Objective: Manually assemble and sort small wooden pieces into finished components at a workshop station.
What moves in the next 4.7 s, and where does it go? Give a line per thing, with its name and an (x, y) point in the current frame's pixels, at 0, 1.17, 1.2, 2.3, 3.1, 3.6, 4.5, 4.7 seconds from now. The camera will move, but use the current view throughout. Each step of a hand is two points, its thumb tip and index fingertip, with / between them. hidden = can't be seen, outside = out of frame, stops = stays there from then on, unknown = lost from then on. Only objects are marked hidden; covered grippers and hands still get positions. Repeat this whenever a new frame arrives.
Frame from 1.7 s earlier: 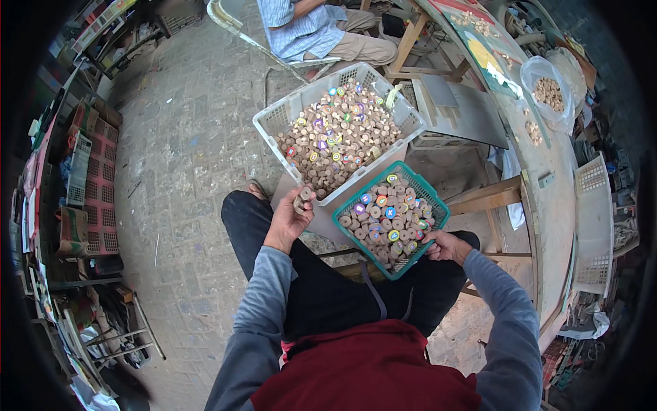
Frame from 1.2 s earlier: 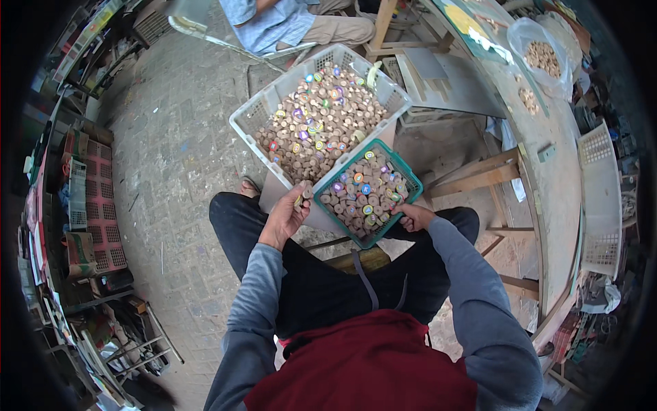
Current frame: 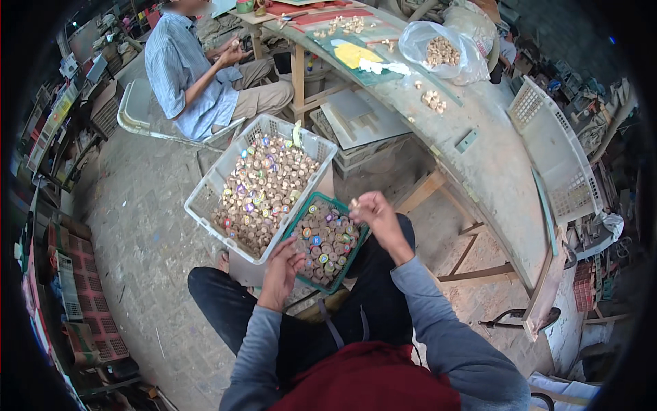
round wooden disc: (299, 248) (303, 251) (303, 251) (304, 274) (306, 274) (307, 274) hidden hidden
small wooden peg: (355, 203) (393, 66) (393, 66) (316, 272) (311, 275) (313, 274) hidden hidden
left hand: (292, 248)/(295, 239) (298, 250)/(301, 245) (298, 251)/(301, 245) (293, 275)/(300, 263) (301, 279)/(303, 266) (305, 281)/(306, 267) (257, 232)/(249, 227) (252, 226)/(245, 223)
right hand: (356, 207)/(356, 202) (393, 70)/(394, 67) (394, 70)/(394, 67) (322, 278)/(315, 264) (319, 280)/(311, 266) (319, 281)/(311, 267) (376, 232)/(375, 227) (374, 233)/(373, 227)

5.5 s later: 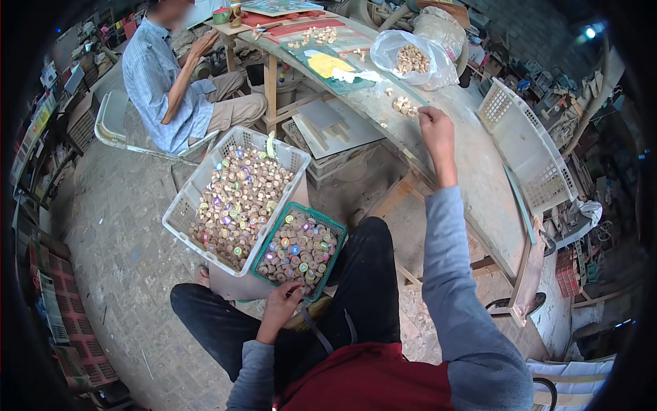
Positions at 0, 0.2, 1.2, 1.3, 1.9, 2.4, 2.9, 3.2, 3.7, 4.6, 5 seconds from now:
small wooden peg: hidden hidden (342, 222) (338, 221) (340, 221) (335, 221) (341, 148) (370, 71) (359, 77) (301, 243) (282, 268)
left hand: (301, 291)/(301, 286) (299, 290)/(298, 285) (289, 267)/(285, 261) (289, 267)/(286, 260) (266, 270)/(267, 261) (259, 264)/(267, 254) (257, 263)/(265, 253) (265, 263)/(272, 255) (265, 265)/(271, 254) (257, 268)/(263, 251) (257, 276)/(263, 259)
right hand: (424, 112)/(422, 108) (412, 110)/(413, 105) (343, 226)/(339, 218) (340, 226)/(336, 219) (341, 226)/(338, 217) (339, 223)/(335, 217) (348, 150)/(346, 142) (373, 70)/(374, 68) (360, 79)/(362, 75) (310, 241)/(301, 229) (288, 275)/(281, 260)

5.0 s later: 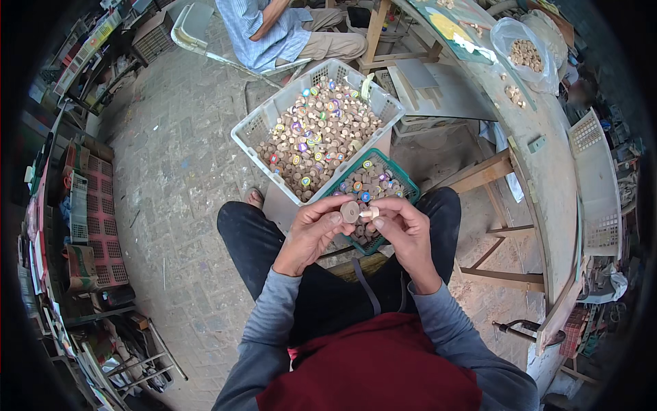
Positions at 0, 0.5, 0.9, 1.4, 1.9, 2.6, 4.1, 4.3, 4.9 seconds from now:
round wooden disc: (350, 212) (353, 214) (354, 214) (352, 214) (353, 212) (352, 222) (352, 240) (350, 240) hidden
small wooden peg: (371, 213) (365, 215) (365, 215) (361, 215) (362, 213) (358, 211) (359, 229) (356, 228) hidden
left hand: (337, 214)/(349, 197) (341, 216)/(351, 199) (346, 220)/(354, 201) (348, 221)/(354, 202) (349, 222)/(355, 201) (348, 226)/(347, 214) (358, 248)/(346, 233) (357, 246)/(345, 232) (295, 176)/(287, 165)
right hand: (374, 222)/(372, 204) (369, 224)/(366, 205) (372, 223)/(368, 205) (366, 224)/(364, 208) (365, 222)/(363, 207) (355, 230)/(358, 197) (354, 240)/(358, 218) (352, 238)/(357, 219) (400, 204)/(403, 187)

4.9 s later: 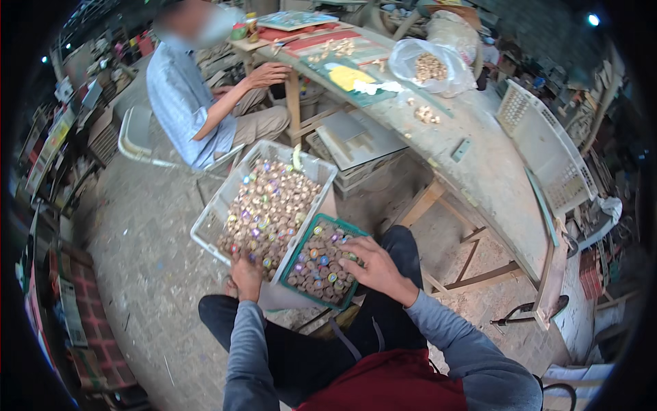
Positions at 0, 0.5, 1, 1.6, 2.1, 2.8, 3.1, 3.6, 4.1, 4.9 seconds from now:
round wooden disc: hidden hidden hidden hidden hidden (293, 261) (295, 290) (301, 294) (300, 294) (289, 292)
small wooden peg: hidden hidden hidden (388, 87) (379, 89) (355, 197) (310, 288) (315, 292) (321, 291) (326, 286)
left hand: (255, 259)/(246, 251) (297, 266)/(295, 263) (328, 280)/(329, 271) (338, 285)/(340, 278) (336, 284)/(339, 275) (282, 271)/(287, 251) (280, 297)/(287, 274) (285, 302)/(297, 278) (284, 304)/(291, 275) (287, 295)/(288, 280)
right hand: (344, 261)/(343, 246) (441, 121)/(440, 116) (445, 102)/(441, 112) (388, 92)/(393, 89) (382, 94)/(387, 90) (358, 203)/(355, 185) (318, 296)/(309, 277) (324, 299)/(318, 283) (329, 299)/(323, 281) (330, 296)/(329, 278)

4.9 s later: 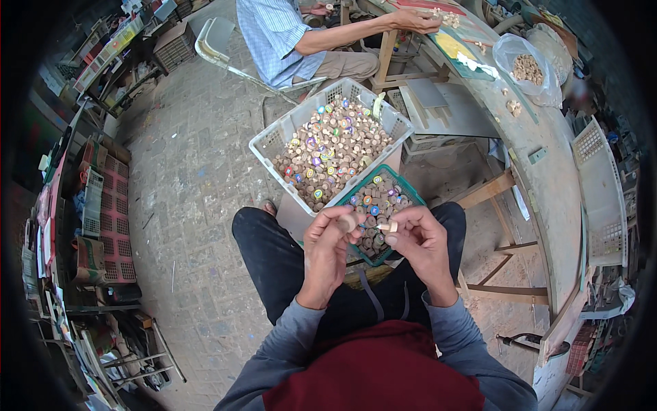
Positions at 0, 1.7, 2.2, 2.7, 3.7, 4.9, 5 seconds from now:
round wooden disc: (346, 223) (366, 233) (359, 230) (346, 224) (355, 230) (346, 225) (349, 225)
small wooden peg: (389, 227) (381, 234) (373, 226) (382, 225) (369, 232) (380, 218) (379, 218)
left hand: (343, 225)/(349, 210) (367, 250)/(365, 222) (360, 242)/(357, 218) (332, 230)/(342, 205) (353, 243)/(351, 215) (338, 235)/(342, 208) (342, 235)/(345, 206)
right hand: (388, 239)/(394, 220) (380, 245)/(385, 232) (376, 237)/(378, 227) (382, 234)/(386, 214) (371, 241)/(373, 223) (385, 222)/(383, 210) (383, 226)/(382, 210)

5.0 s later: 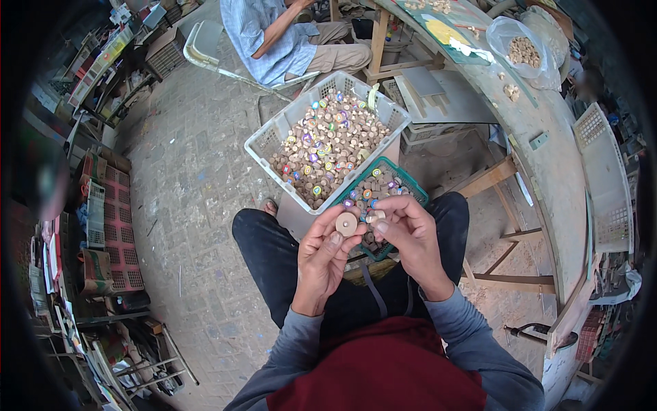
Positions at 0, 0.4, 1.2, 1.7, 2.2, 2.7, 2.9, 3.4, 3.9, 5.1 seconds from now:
round wooden disc: (346, 224) (331, 237) (336, 242) (343, 243) (355, 239) (384, 231) (384, 231) (330, 234) (297, 199) hidden
small wooden peg: (376, 216) (464, 153) hidden hidden hidden hidden hidden hidden hidden hidden
left hand: (339, 234)/(341, 205) (324, 245)/(326, 221) (342, 241)/(345, 228) (348, 242)/(345, 241) (356, 248)/(355, 229) (383, 245)/(384, 216) (384, 245)/(386, 215) (329, 247)/(327, 224) (296, 203)/(298, 194) (165, 287)/(171, 290)
right hand: (380, 223)/(378, 207) (462, 160)/(469, 147) (505, 109)/(509, 104) (504, 109)/(508, 106) (503, 112)/(505, 115) (513, 110)/(515, 107) (510, 109)/(513, 106) (511, 110)/(513, 109) (516, 115)/(520, 118) (508, 117)/(515, 121)

